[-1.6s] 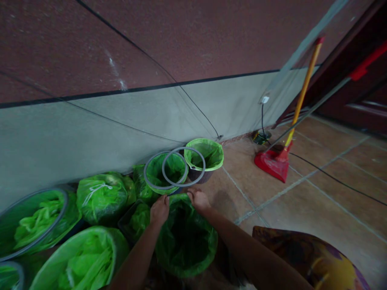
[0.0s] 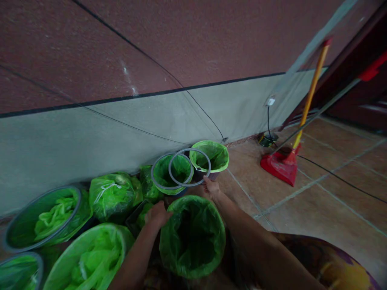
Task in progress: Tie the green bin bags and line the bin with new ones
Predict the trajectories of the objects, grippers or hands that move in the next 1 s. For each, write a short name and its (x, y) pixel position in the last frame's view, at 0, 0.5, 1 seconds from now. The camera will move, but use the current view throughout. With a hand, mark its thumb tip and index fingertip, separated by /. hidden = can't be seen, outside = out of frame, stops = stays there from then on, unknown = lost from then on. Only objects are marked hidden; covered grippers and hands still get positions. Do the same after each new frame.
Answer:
grey plastic bin ring: hidden (196, 209) (193, 232)
left hand: (171, 213)/(165, 207) (162, 187)/(171, 189) (165, 218)/(165, 219)

